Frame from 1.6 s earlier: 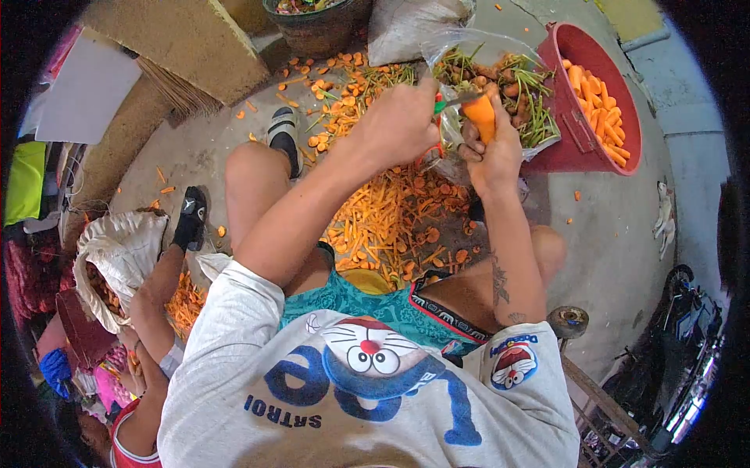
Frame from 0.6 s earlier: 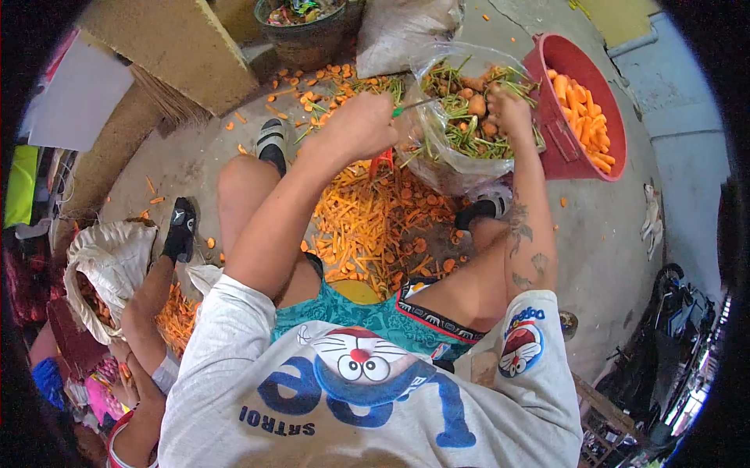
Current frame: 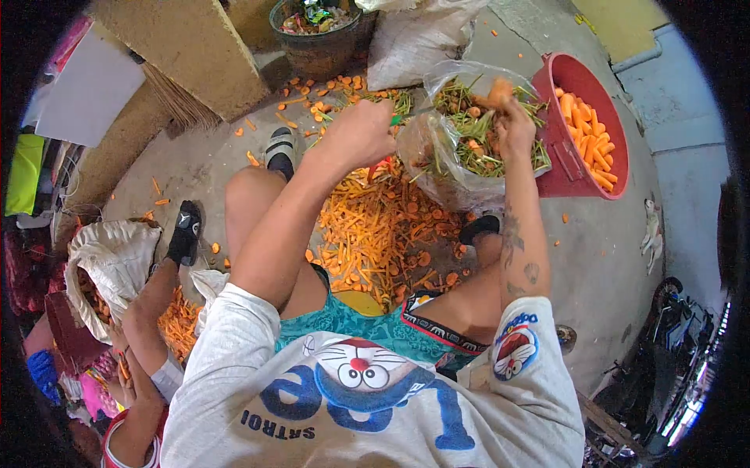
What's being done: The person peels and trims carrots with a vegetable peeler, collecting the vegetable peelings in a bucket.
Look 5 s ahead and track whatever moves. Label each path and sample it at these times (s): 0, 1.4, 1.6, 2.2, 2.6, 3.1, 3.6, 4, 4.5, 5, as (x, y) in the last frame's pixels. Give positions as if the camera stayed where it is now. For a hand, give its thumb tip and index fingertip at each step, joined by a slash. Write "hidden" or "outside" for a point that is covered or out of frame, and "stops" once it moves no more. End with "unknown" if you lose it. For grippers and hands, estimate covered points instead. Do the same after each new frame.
green-handled knife: (400, 119) (436, 133) (442, 139) (427, 136) (377, 70) (411, 119) (345, 64) (363, 79) (382, 86) (366, 76)
orange-red vegetable peeler: (380, 167) (419, 173) (416, 175) (405, 184) (424, 106) (451, 139) (396, 85) (411, 98) (430, 118) (415, 105)
short thick carrot: (499, 94) (471, 143) (466, 143) (457, 148) (486, 143) (473, 152) (464, 157) (466, 150) (468, 159) (460, 158)
left hand: (389, 132)/(381, 123) (425, 146)/(414, 131) (423, 150)/(415, 136) (418, 149)/(407, 139) (419, 99)/(412, 92) (439, 117)/(421, 108) (400, 81)/(389, 78) (413, 87)/(402, 84) (420, 95)/(411, 91) (405, 85)/(396, 85)
right hand: (503, 104)/(506, 100) (486, 131)/(463, 125) (480, 134)/(457, 131) (477, 138)/(462, 143) (503, 128)/(483, 125) (494, 132)/(471, 130) (482, 138)/(465, 136) (479, 132)/(463, 133) (482, 137)/(465, 132) (473, 140)/(459, 137)

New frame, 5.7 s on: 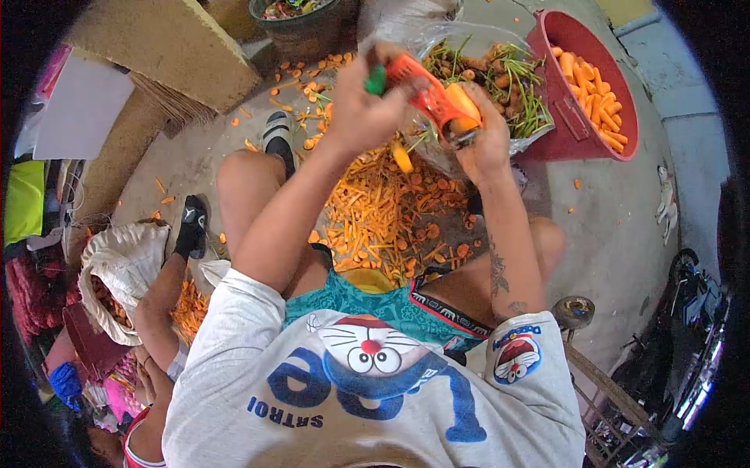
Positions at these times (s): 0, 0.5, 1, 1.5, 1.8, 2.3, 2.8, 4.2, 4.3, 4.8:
green-handled knife: (375, 74) (342, 46) (357, 53) (366, 64) (372, 74) (441, 111) (423, 104) (397, 83) (390, 78) outside
orange-red vegetable peeler: (430, 96) (404, 70) (413, 73) (417, 82) (424, 92) (429, 132) hidden (388, 134) (388, 124) (453, 52)
short thick carrot: (462, 108) (453, 105) (467, 104) (461, 117) (460, 111) (460, 109) (454, 110) (630, 124) hidden hidden
clear plastic bag of unpeeled carrots: (482, 91) (482, 91) (482, 91) (482, 91) (482, 91) (482, 91) (482, 91) (482, 91) (482, 91) (488, 109)
left hand: (404, 59)/(392, 55) (393, 54)/(386, 52) (401, 57)/(387, 48) (410, 64)/(398, 58) (405, 66)/(392, 58) (415, 119)/(416, 101) (407, 116)/(398, 108) (389, 99)/(378, 88) (392, 90)/(383, 80) (461, 21)/outside
right hand: (475, 87)/(457, 85) (468, 89)/(453, 93) (481, 88)/(462, 90) (477, 88)/(454, 93) (473, 90)/(447, 92) (475, 97)/(451, 94) (469, 92)/(455, 104) (612, 108)/(582, 82) (562, 84)/(538, 74) (406, 162)/(421, 121)

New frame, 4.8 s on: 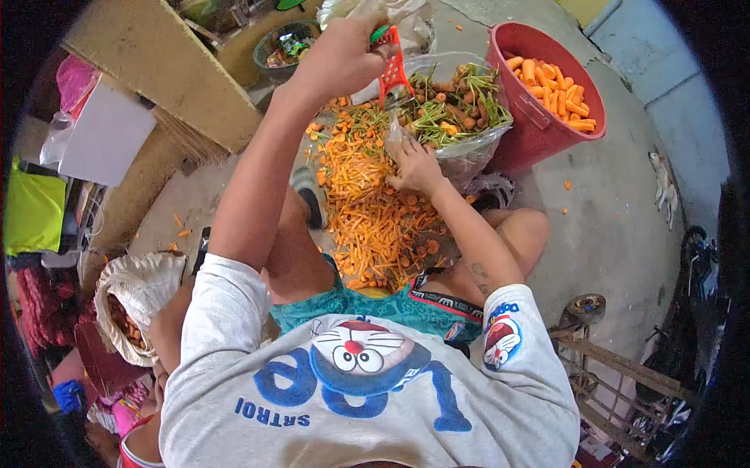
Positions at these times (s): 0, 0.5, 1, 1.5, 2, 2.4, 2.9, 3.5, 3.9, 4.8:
green-handled knife: (386, 29) (339, 59) (334, 61) (328, 61) (346, 59) (341, 55) (420, 90) (389, 38) (410, 64) (354, 88)
orange-red vegetable peeler: (393, 70) (349, 89) (336, 93) (326, 102) (343, 97) (344, 87) (376, 79) (418, 72) (433, 106) (390, 62)
long tapered carrot: hidden hidden hidden hidden (467, 96) (454, 82) (445, 98) (459, 120) (448, 130) (439, 121)
clear plastic bag of unpeeled carrots: (450, 117) (430, 114) (435, 116) (449, 123) stops
left hand: (392, 48)/(385, 32) (345, 72)/(341, 62) (332, 74)/(331, 64) (321, 77)/(322, 63) (342, 73)/(339, 65) (339, 71)/(337, 59) (412, 105)/(402, 95) (414, 61)/(409, 63) (431, 86)/(426, 81) (390, 50)/(385, 48)
right hand: (392, 175)/(400, 139) (438, 184)/(446, 156) (446, 122)/(451, 123) (454, 118)/(462, 111) (459, 122)/(463, 109) (454, 95)/(459, 88) (461, 95)/(455, 90) (472, 109)/(452, 105) (457, 114)/(440, 108) (447, 111)/(426, 109)

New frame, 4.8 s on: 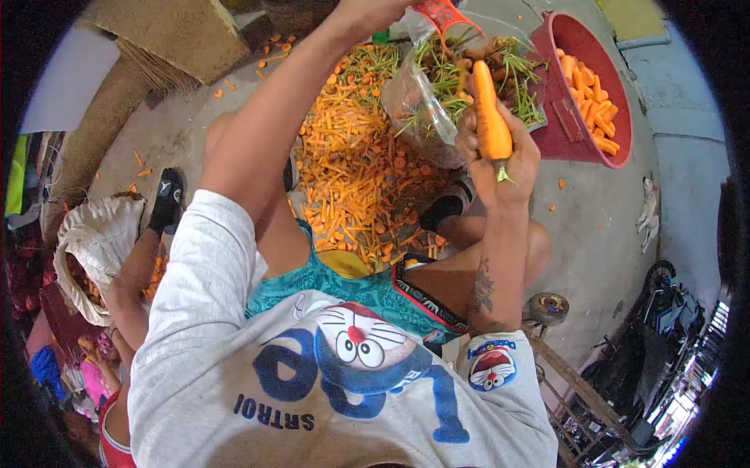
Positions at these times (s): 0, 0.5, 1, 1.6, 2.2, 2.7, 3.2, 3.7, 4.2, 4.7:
green-handled knife: (381, 33) (465, 32) (453, 27) (436, 21) (454, 43) (443, 39) (433, 35) hidden hidden hidden
orange-red vegetable peeler: (443, 14) (488, 100) (446, 22) (481, 81) (484, 100) (449, 31) (472, 89) (457, 47) (452, 39) (450, 38)
long tapered carrot: (491, 115) (496, 133) (489, 118) (497, 129) (497, 134) (489, 114) (491, 122) (488, 113) stops
left hand: outside (481, 43)/outside (450, 1)/outside (478, 15)/(458, 2) outside (443, 0)/outside outside (445, 17)/(431, 5) (448, 9)/(432, 5) (442, 2)/outside
right hand: (507, 108)/(477, 92) (512, 103)/(485, 87) (513, 113)/(479, 94) (514, 111)/(483, 94) (523, 106)/(499, 89) (511, 109)/(481, 86) (505, 97)/(474, 81) (509, 107)/(475, 89) (508, 106)/(475, 88) (505, 107)/(473, 96)

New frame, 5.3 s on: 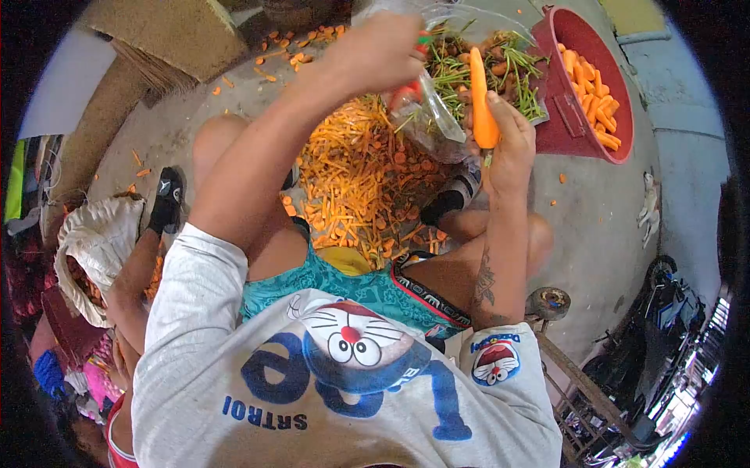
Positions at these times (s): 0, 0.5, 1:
green-handled knife: (424, 41) (420, 34) (482, 88)
orange-red vegetable peeler: (407, 92) (391, 89) (439, 140)
long tapered carrot: (482, 102) (518, 97) (500, 97)
left hand: (419, 56)/(411, 37) (404, 50)/(396, 34) (446, 95)/(454, 75)
right hand: (494, 95)/(468, 93) (521, 95)/(546, 74) (496, 92)/(489, 96)

